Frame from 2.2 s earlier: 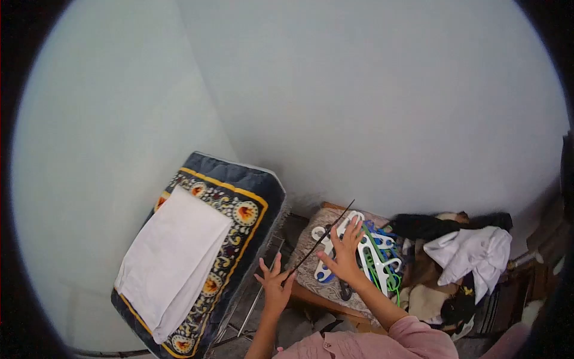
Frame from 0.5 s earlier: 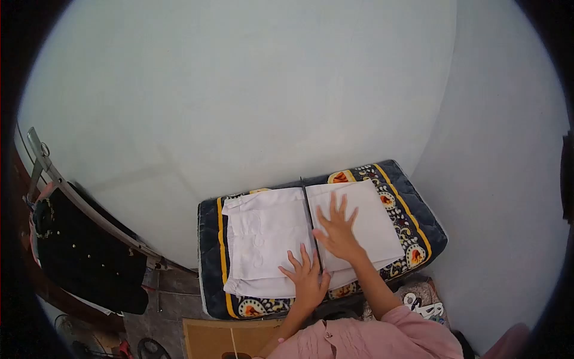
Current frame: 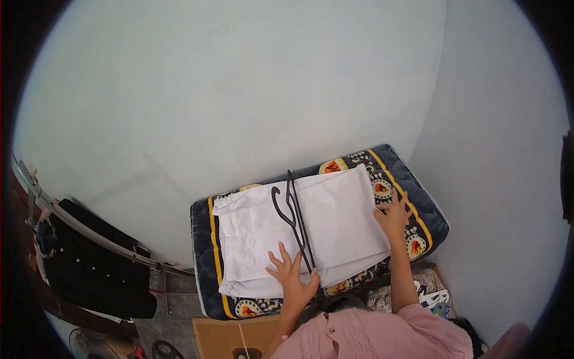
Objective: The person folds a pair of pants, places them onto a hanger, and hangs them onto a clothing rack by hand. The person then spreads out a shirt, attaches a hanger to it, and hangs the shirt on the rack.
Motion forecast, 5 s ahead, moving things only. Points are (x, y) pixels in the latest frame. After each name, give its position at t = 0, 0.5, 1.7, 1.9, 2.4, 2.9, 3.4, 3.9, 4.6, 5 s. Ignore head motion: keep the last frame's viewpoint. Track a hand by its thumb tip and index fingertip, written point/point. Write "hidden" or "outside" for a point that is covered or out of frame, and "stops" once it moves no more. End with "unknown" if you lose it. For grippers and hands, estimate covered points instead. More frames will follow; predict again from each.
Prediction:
white pants: (291, 232) (274, 232) (266, 238) (269, 239) (295, 241) (290, 241) (287, 244) stops
black plastic hanger: (298, 224) (298, 225) (319, 215) (326, 215) (360, 220) (344, 214) (357, 228) (357, 228) (359, 225) (359, 221)
left hand: (315, 273)/(302, 252) (317, 272)/(303, 252) (228, 244)/(225, 251) (233, 244)/(228, 247) (258, 246)/(251, 249) (269, 256)/(247, 231) unknown
right hand: (375, 214)/(381, 207) (308, 241)/(309, 238) (317, 235)/(319, 232) (322, 230)/(325, 219) (359, 231)/(372, 215) (341, 229)/(357, 210) (315, 186)/(323, 171) (304, 225)/(314, 200) (372, 227)/(369, 220) (381, 232)/(378, 222)

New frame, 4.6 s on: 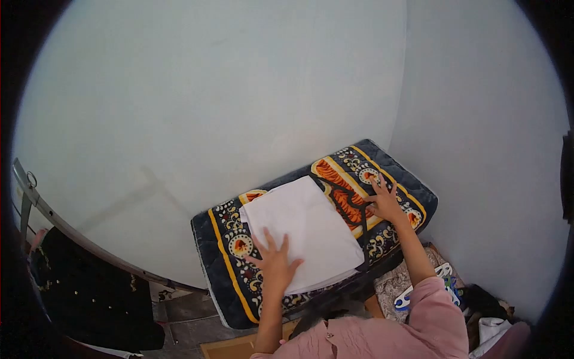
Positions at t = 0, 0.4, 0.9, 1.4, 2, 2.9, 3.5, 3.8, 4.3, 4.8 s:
white pants: (303, 232) (301, 234) (334, 257) (373, 302) outside outside (308, 256) (318, 240) stops
black plastic hanger: (359, 208) (361, 199) (382, 227) (386, 304) outside (289, 237) (269, 184) (274, 183) stops
left hand: (303, 261)/(286, 236) (377, 253)/(361, 240) (358, 304)/(358, 296) (334, 342)/(344, 334) outside (328, 321)/(272, 323) (324, 275)/(279, 274) (324, 277)/(275, 276) (320, 278)/(264, 288) (320, 277)/(265, 287)
right hand: (370, 208)/(366, 203) (382, 205)/(378, 197) (386, 213)/(376, 190) (417, 270)/(400, 274) outside/(398, 358) (360, 242)/(360, 230) (299, 189)/(298, 168) (335, 262)/(310, 256) (279, 237)/(261, 225) (271, 273)/(250, 269)

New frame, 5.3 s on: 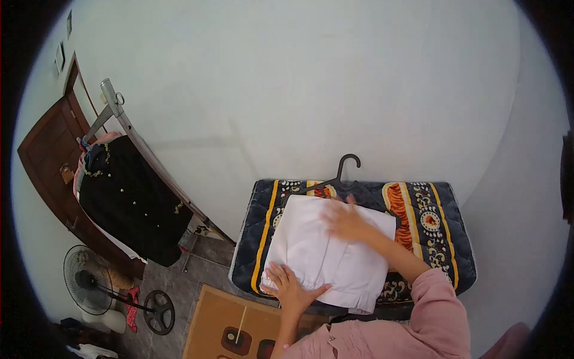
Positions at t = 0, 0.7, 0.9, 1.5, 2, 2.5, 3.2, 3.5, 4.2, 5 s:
white pants: (328, 253) (296, 256) (221, 268) (91, 244) (102, 194) (124, 188) (138, 200) (138, 200) hidden hidden
black plastic hanger: (341, 186) (285, 172) (215, 195) (72, 207) (92, 141) (109, 143) (107, 150) (107, 150) hidden hidden
right hand: (327, 232)/(321, 215) (303, 170)/(282, 166) (231, 186)/(207, 187) (80, 202)/(68, 205) (100, 132)/(85, 134) (119, 139)/(107, 134) (173, 228)/(164, 213) (274, 313)/(275, 301) unknown

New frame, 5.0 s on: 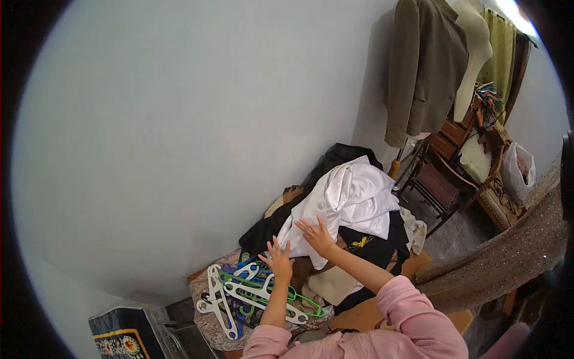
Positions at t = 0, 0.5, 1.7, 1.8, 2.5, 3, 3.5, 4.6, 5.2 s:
white satin shirt: (345, 202) (336, 207) (328, 211) (328, 211) (329, 205) (344, 204) (356, 217) (392, 257) (411, 319)
left hand: (293, 260)/(289, 242) (278, 243)/(278, 242) (324, 245)/(304, 246) (316, 247)/(306, 248) (328, 254)/(302, 241) (341, 230)/(326, 223) (354, 226)/(351, 227) (421, 286)/(422, 271) (425, 343)/(431, 336)
right hand: (308, 238)/(301, 229) (359, 221)/(352, 215) (317, 189)/(315, 187) (321, 192)/(318, 190) (347, 197)/(342, 190) (372, 196)/(367, 185) (386, 218)/(372, 187) (433, 287)/(434, 280) (459, 321)/(461, 313)

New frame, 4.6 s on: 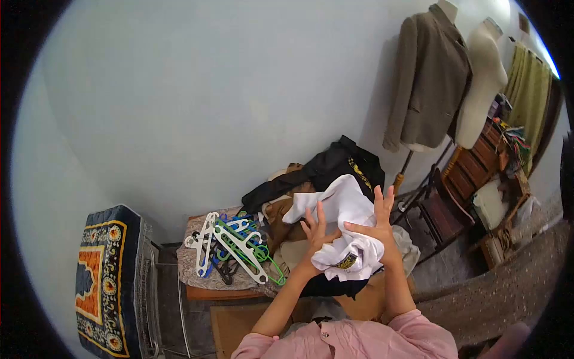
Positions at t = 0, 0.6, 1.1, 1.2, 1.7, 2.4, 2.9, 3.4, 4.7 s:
white satin shirt: (348, 233) (349, 322) (348, 334) (344, 341) (303, 358) outside outside outside (130, 325)
left hand: (346, 243)/(349, 228) (326, 301)/(333, 293) (328, 331)/(335, 330) (323, 337)/(334, 333) (242, 352)/(249, 346) (141, 356)/(142, 352) (130, 335)/(129, 333) outside/(136, 353) (91, 337)/(103, 345)
right hand: (348, 237)/(345, 224) (376, 304)/(379, 294) (334, 321)/(333, 314) (335, 325)/(336, 321) (333, 331)/(332, 322) (244, 313)/(233, 306) (156, 338)/(125, 327) (141, 339)/(138, 334) (150, 272)/(147, 260)

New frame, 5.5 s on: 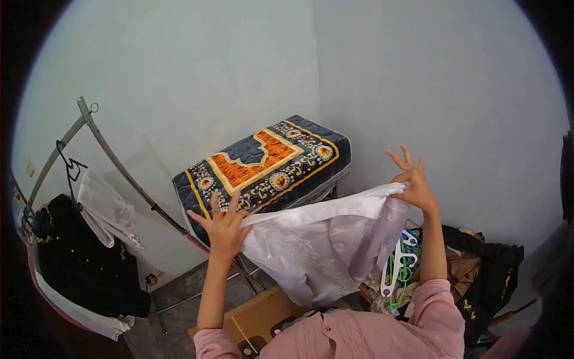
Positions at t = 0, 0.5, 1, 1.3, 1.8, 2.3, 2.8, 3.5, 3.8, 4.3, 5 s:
white satin shirt: (321, 247) (312, 233) (319, 233) (318, 236) (320, 190) (246, 110) (230, 163) (235, 163) (237, 164) (245, 163) (244, 163)
left hand: (248, 224)/(244, 220) (238, 196)/(234, 199) (255, 219)/(252, 218) (244, 219)/(242, 223) (265, 173)/(259, 174) (199, 143)/(196, 153) (191, 216)/(190, 223) (192, 200)/(189, 201) (178, 195)/(176, 195) (194, 189)/(190, 180) (210, 202)/(192, 191)
right hand: (389, 198)/(390, 190) (377, 212)/(375, 204) (374, 185)/(370, 175) (370, 190)/(366, 183) (379, 129)/(380, 124) (211, 64)/(206, 64) (190, 166)/(183, 161) (203, 178)/(204, 169) (204, 178)/(204, 174) (209, 184)/(200, 185) (315, 147)/(318, 142)

